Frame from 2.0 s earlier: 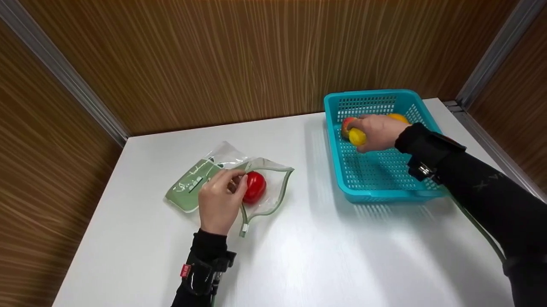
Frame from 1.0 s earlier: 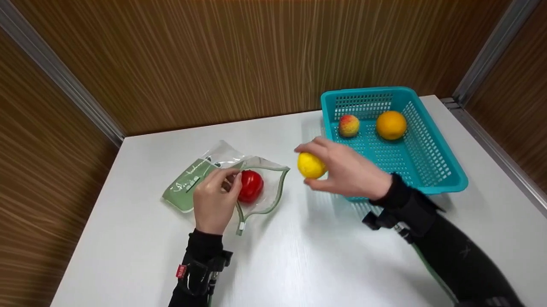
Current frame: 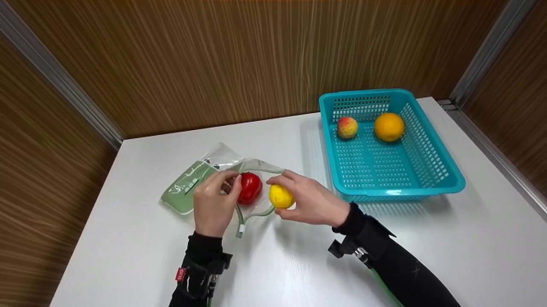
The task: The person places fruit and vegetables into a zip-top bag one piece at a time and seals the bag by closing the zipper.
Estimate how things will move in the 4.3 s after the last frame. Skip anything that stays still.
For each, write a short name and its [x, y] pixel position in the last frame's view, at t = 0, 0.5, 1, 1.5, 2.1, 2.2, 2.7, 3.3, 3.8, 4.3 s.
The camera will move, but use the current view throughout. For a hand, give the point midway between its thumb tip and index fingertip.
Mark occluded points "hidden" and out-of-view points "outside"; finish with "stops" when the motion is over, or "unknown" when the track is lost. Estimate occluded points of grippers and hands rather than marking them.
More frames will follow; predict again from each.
yellow pear: [282, 195] [272, 202] [254, 194] [247, 189] [248, 188] [248, 189] [254, 190] stops
glossy red tomato: [249, 188] [249, 188] [249, 180] [237, 173] [233, 174] [234, 175] [239, 177] stops
right hand: [276, 196] [267, 201] [252, 192] [246, 187] [246, 184] [247, 183] [260, 196] [279, 188] [290, 175] unknown

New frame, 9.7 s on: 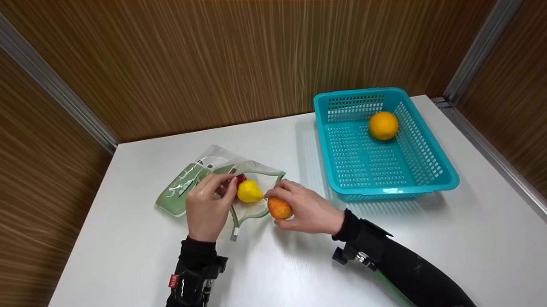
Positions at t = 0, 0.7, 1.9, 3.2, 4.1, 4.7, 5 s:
yellow pear: [250, 191] [250, 191] [231, 175] stops
red-yellow peach: [279, 207] [261, 198] [240, 197] stops
glossy red tomato: [237, 181] [237, 181] [208, 174] stops
right hand: [276, 208] [258, 197] [237, 190] [253, 198] [282, 193] [308, 180] [333, 165]

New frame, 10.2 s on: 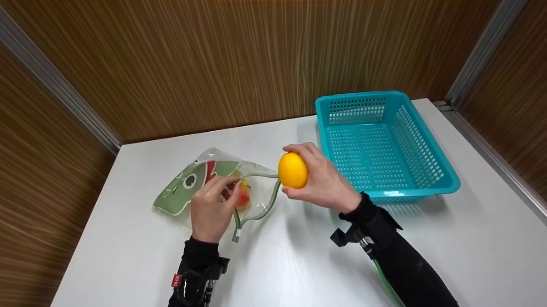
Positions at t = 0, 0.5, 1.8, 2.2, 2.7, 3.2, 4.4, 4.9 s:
orange: [293, 171] [288, 182] [257, 195] [250, 198] [244, 196] [242, 198] [246, 200] [249, 205]
right hand: [289, 168] [283, 180] [257, 193] [252, 197] [247, 194] [245, 194] [294, 184] [285, 198]

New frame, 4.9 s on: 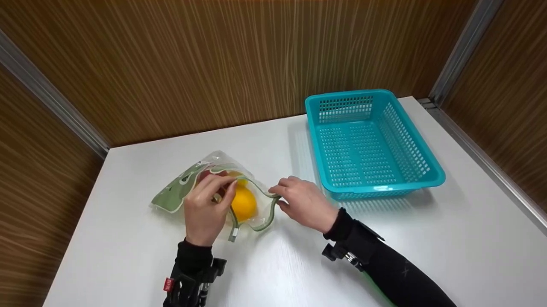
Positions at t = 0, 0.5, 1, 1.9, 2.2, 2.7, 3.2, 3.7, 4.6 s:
clear and green zip-top bag: [218, 189] [219, 190] [240, 189] [264, 177] [258, 177] [250, 180] [252, 181] [258, 183] [258, 182]
yellow pear: [238, 180] [241, 181] [258, 177] [276, 169] [275, 171] [272, 180] [273, 183] [282, 183] [279, 186]
orange: [243, 204] [240, 206] [240, 207] [253, 202] [246, 198] [230, 191] [234, 193] [243, 196] [242, 198]
glossy red tomato: [209, 176] [217, 173] [230, 173] [253, 173] [255, 175] [253, 178] [254, 178] [262, 181] [260, 183]
left hand: [242, 180] [241, 179] [258, 186] [244, 189] [227, 179] [203, 169] [221, 172] [219, 170] [226, 174]
right hand: [278, 197] [278, 193] [303, 164] [325, 149] [323, 152] [317, 174] [299, 174] [312, 163] [279, 167]

